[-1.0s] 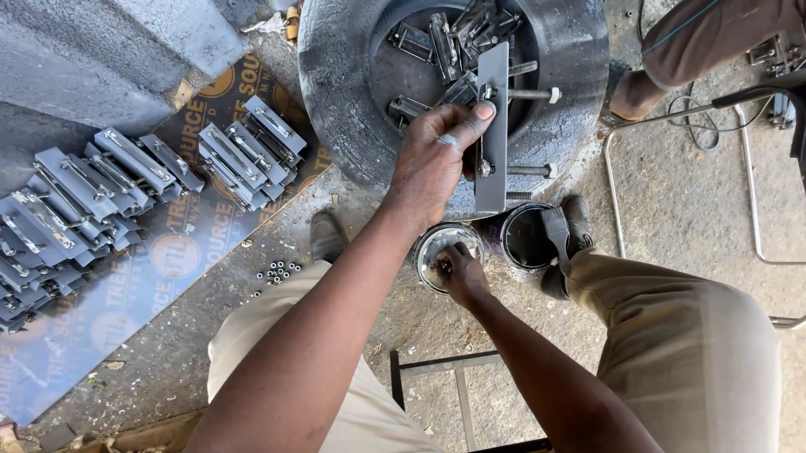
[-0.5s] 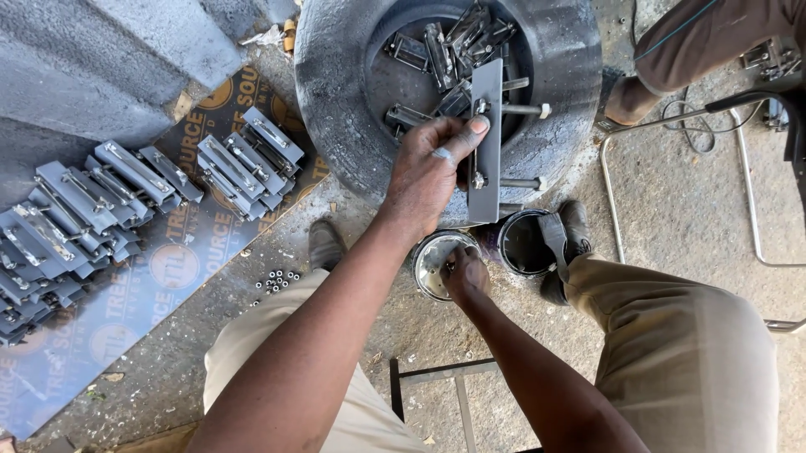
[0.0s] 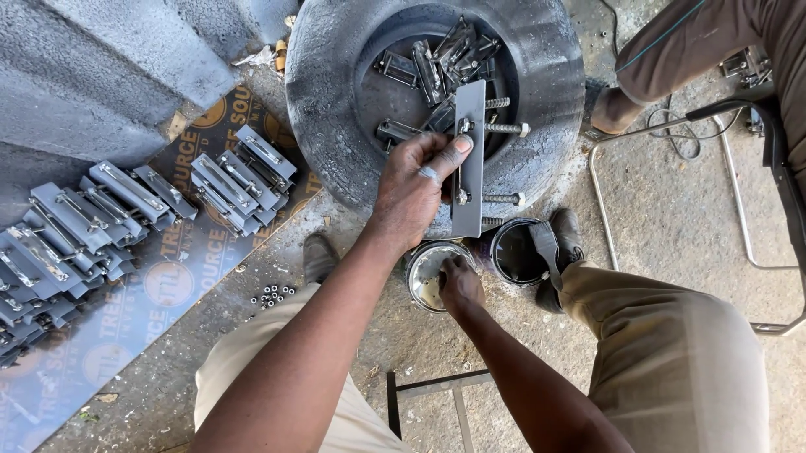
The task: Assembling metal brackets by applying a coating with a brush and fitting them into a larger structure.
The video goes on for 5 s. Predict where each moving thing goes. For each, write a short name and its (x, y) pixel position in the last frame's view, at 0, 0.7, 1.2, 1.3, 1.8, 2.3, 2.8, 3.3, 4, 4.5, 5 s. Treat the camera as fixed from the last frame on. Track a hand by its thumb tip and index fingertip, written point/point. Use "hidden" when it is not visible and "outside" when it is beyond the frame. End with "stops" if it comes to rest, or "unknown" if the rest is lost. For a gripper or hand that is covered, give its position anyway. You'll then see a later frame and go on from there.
gray metal bracket with bolts: (469, 159) (477, 174) (487, 173) (488, 173) (503, 173) (496, 172) (500, 169) (501, 174) stops
small steel hex nut: hidden (546, 133) (526, 132) (525, 132) (540, 140) (543, 152) (548, 149) (547, 154) hidden hidden hidden
left hand: (473, 140)/(471, 154) (481, 167)/(458, 153) (490, 168)/(468, 155) (490, 168)/(469, 154) (505, 173)/(486, 154) (497, 164)/(486, 149) (503, 165)/(495, 149) (502, 169)/(494, 155) (505, 171)/(495, 155) stops
right hand: (439, 278)/(442, 274) (552, 137)/(556, 120) (532, 143)/(529, 126) (532, 143)/(527, 126) (574, 116)/(534, 129) (553, 168)/(557, 133) (556, 131)/(550, 141) (563, 119)/(550, 131) (536, 138)/(547, 130) (549, 128)/(546, 148) (551, 131)/(542, 143)

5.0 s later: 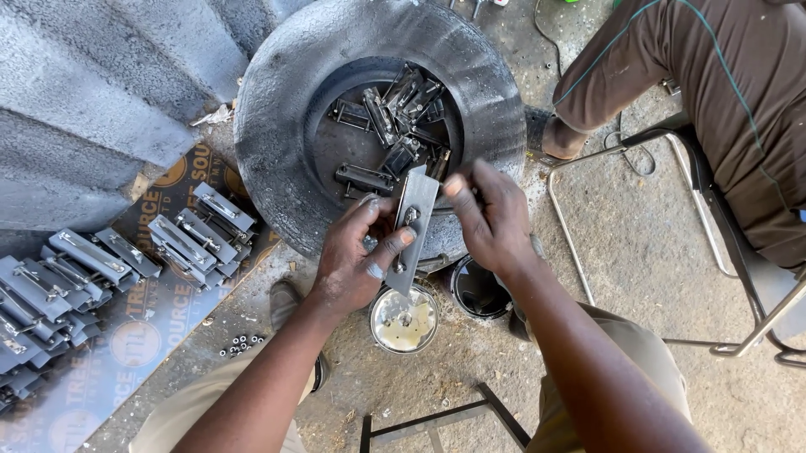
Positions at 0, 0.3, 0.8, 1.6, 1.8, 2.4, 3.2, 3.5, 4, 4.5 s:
gray metal bracket with bolts: (411, 229) (399, 217) (357, 191) (358, 195) (364, 197) (377, 198) (398, 203) (366, 182) (349, 175) (267, 175)
small steel hex nut: hidden (447, 190) (390, 144) (390, 150) (396, 155) (405, 150) (424, 152) (384, 125) (360, 117) (271, 133)
small steel hex nut: hidden hidden (414, 226) (410, 207) (416, 211) (436, 204) (455, 204) (428, 175) (409, 164) (314, 177)
left hand: (411, 228)/(406, 211) (397, 216)/(396, 205) (350, 186)/(350, 183) (350, 188)/(344, 184) (358, 191)/(353, 188) (373, 194)/(372, 193) (391, 206)/(389, 200) (352, 187)/(353, 185) (342, 185)/(333, 177) (261, 171)/(256, 178)
right hand: (454, 184)/(454, 192) (474, 182)/(463, 171) (409, 233)/(402, 215) (409, 231)/(404, 224) (414, 213)/(409, 258) (510, 163)/(452, 155) (528, 161)/(479, 135) (528, 184)/(465, 143) (503, 191)/(459, 140) (469, 174)/(437, 166)

